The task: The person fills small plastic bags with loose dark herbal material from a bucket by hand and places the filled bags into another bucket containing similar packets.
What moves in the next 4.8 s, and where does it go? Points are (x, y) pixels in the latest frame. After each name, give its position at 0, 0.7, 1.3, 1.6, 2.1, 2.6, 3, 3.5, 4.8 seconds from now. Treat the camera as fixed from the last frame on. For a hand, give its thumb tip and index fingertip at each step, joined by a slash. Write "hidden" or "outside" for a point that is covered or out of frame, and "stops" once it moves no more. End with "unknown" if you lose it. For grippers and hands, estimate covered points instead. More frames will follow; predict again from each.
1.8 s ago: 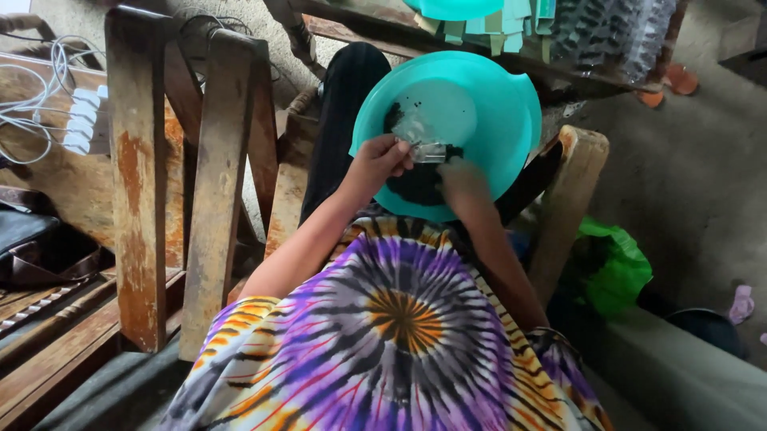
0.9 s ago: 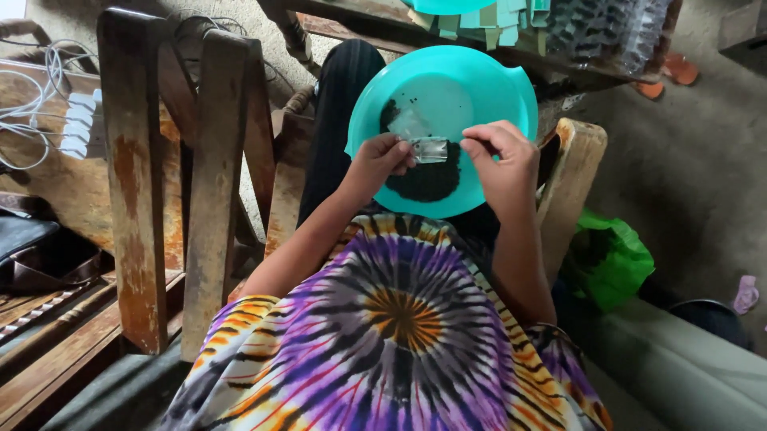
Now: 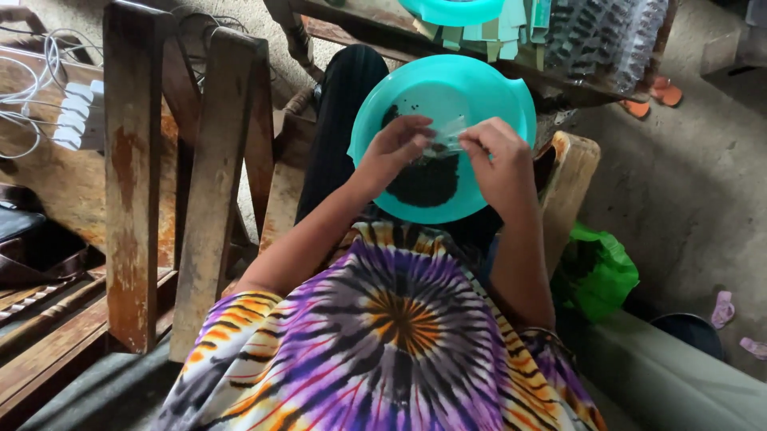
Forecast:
small clear plastic bag: (445, 139) (435, 156) (435, 154) (438, 154) (441, 156) (444, 154) (444, 153) (442, 154) outside
left hand: (425, 139)/(430, 122) (431, 149)/(435, 143) (419, 153)/(421, 149) (419, 157)/(418, 153) (423, 156)/(425, 155) (438, 157)/(443, 150) (445, 160)/(447, 135) (434, 149)/(438, 114) (422, 139)/(415, 100)
right hand: (463, 138)/(461, 138) (445, 141)/(444, 138) (439, 178)/(442, 176) (456, 154)/(460, 147) (464, 154)/(467, 144) (450, 156)/(456, 154) (449, 154)/(451, 159) (451, 153)/(455, 164) outside

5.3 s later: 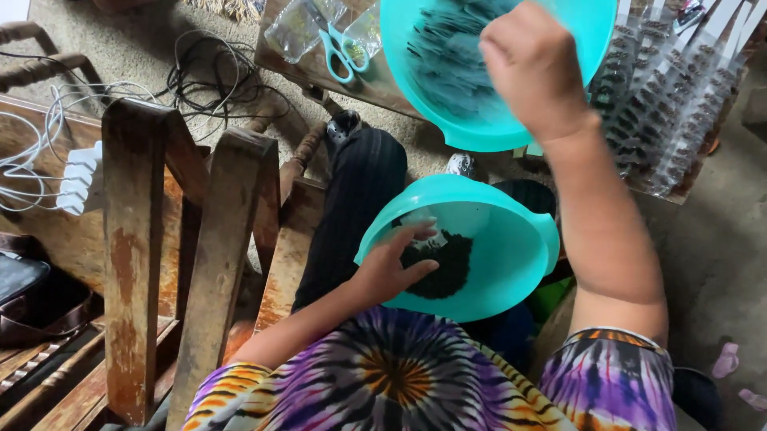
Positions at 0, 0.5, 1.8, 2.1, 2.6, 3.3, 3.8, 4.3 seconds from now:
left hand: (433, 265)/(431, 221) (432, 263)/(431, 220) (433, 263)/(430, 227) (431, 261)/(429, 221) (430, 260)/(429, 217) (408, 266)/(412, 236) (404, 279)/(412, 254) (417, 260)/(427, 243)
right hand: (496, 35)/(491, 50) outside/(609, 0) unknown

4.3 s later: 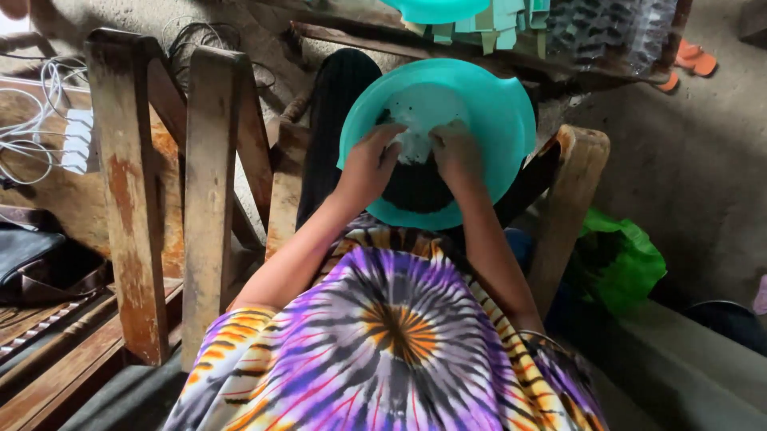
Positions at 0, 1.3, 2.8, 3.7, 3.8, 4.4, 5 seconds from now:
small clear plastic bag: (413, 144) (415, 141) (413, 148) (432, 158) (432, 158) (421, 152) (429, 157)
left hand: (396, 146)/(403, 126) (392, 134)/(403, 158) (389, 142)/(401, 154) (409, 154)/(420, 164) (409, 154)/(420, 163) (400, 150)/(411, 158) (410, 153)/(419, 159)
right hand: (434, 141)/(431, 138) (445, 142)/(441, 156) (441, 164)/(440, 159) (445, 162)/(449, 151) (445, 160)/(446, 149) (418, 181)/(429, 182) (444, 161)/(446, 150)

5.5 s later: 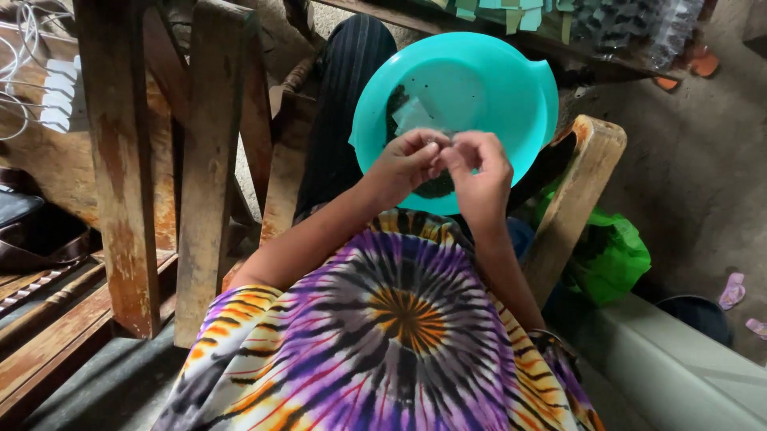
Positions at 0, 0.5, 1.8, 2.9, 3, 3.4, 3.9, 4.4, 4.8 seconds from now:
small clear plastic bag: (443, 146) (452, 154) (457, 144) outside outside outside hidden hidden hidden
left hand: (438, 147)/(446, 141) (445, 144)/(451, 143) (442, 148)/(460, 90) outside outside outside outside outside outside
right hand: (447, 147)/(460, 140) (458, 146)/(471, 141) (461, 143)/(464, 128) outside outside outside outside outside outside

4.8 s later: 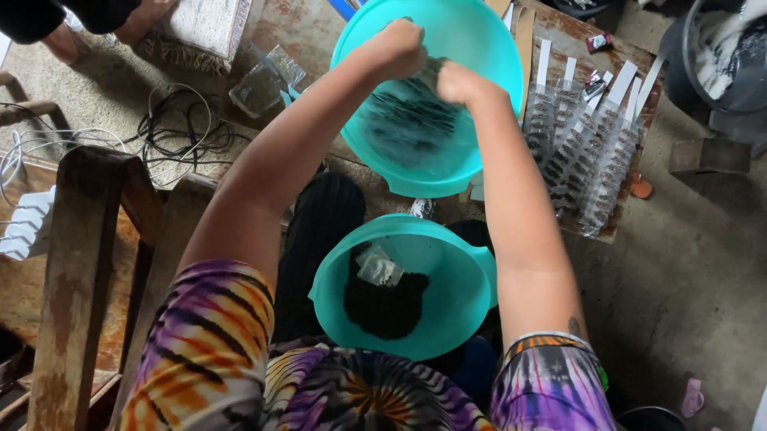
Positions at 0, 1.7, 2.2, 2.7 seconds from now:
bunch of filled herb packets: (428, 71) (415, 86) (415, 86) hidden
right hand: (414, 67)/(414, 70) (468, 19)/(469, 32) (525, 139)/(524, 103) (447, 310)/(437, 298)

